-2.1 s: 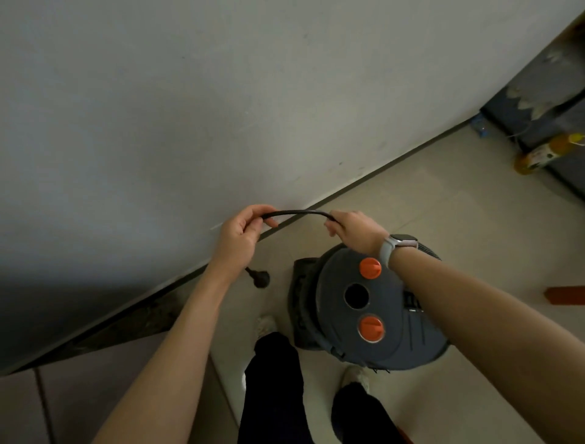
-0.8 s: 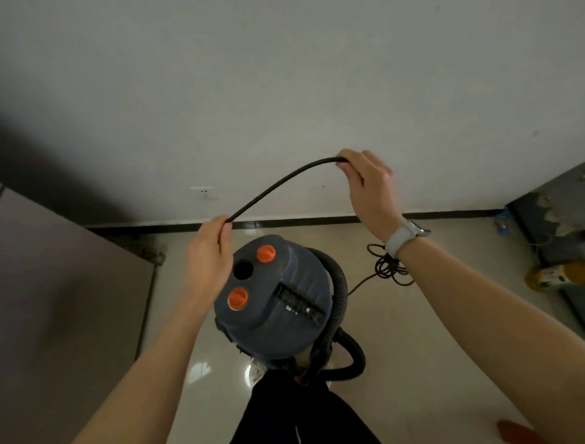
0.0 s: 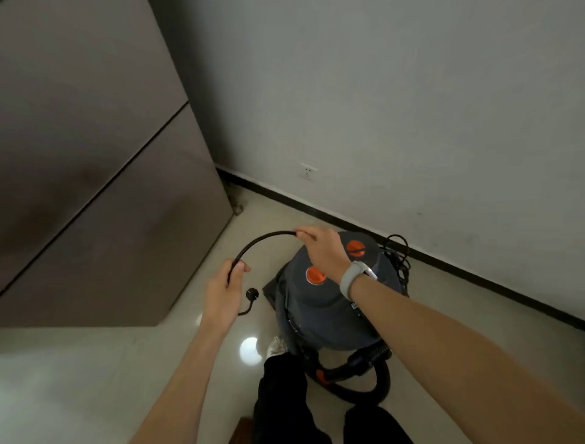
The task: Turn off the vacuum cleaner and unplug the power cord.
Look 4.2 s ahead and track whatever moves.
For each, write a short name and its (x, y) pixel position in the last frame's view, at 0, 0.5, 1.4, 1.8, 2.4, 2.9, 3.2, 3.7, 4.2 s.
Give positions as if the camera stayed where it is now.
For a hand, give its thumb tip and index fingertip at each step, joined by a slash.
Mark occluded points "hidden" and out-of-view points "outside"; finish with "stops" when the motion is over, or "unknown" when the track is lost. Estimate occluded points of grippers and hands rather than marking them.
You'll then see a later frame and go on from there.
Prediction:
black power cord with plug: (259, 239) (261, 314) (241, 299) (241, 320) (281, 338) (274, 320) (271, 317) (274, 321) (285, 310)
left hand: (239, 261)/(249, 271) (243, 351)/(262, 354) (221, 335)/(229, 332) (235, 346)/(234, 344) (281, 369)/(286, 366) (257, 351)/(259, 348) (256, 351)/(258, 346) (263, 355)/(262, 349) (279, 344)/(280, 341)
right hand: (300, 232)/(293, 229) (336, 296)/(326, 280) (294, 261)/(287, 248) (286, 345)/(269, 329) (360, 343)/(352, 343) (339, 351)/(332, 357) (356, 311)/(352, 314) (337, 346)/(335, 351) (372, 304)/(360, 291)

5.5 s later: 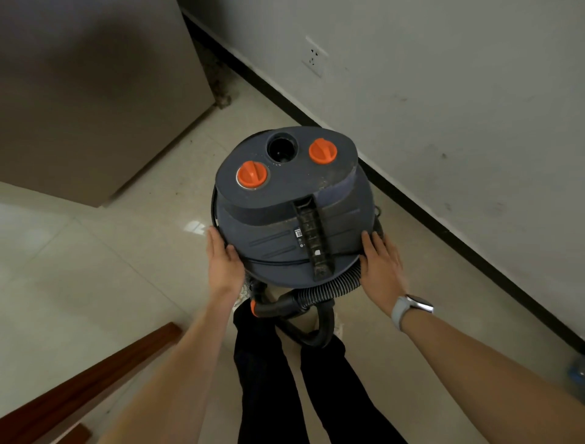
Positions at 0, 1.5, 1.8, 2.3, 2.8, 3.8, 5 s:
gray vacuum cleaner with orange knobs: (292, 212) (285, 207) (243, 199) (132, 212) (3, 259) outside outside
black power cord with plug: (265, 262) (244, 226) (197, 223) (80, 257) outside outside hidden
left hand: (226, 244)/(211, 225) (314, 246)/(302, 232) (271, 232)/(258, 219) (161, 226)/(148, 221) (25, 263)/(15, 257) outside outside
right hand: (362, 253)/(365, 228) (328, 234)/(359, 201) (288, 219)/(314, 181) (182, 207)/(191, 160) (47, 235)/(45, 187) outside outside

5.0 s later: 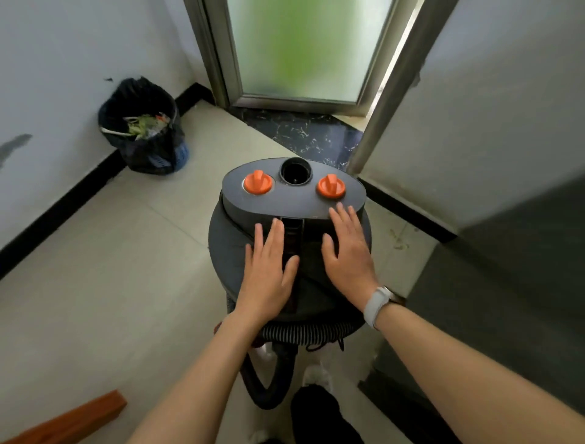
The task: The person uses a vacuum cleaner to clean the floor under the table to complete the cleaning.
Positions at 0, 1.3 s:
gray vacuum cleaner with orange knobs: (292, 245) (402, 190)
left hand: (296, 251)/(277, 217) (372, 162)/(347, 139)
right hand: (323, 234)/(330, 206) (398, 196)/(424, 197)

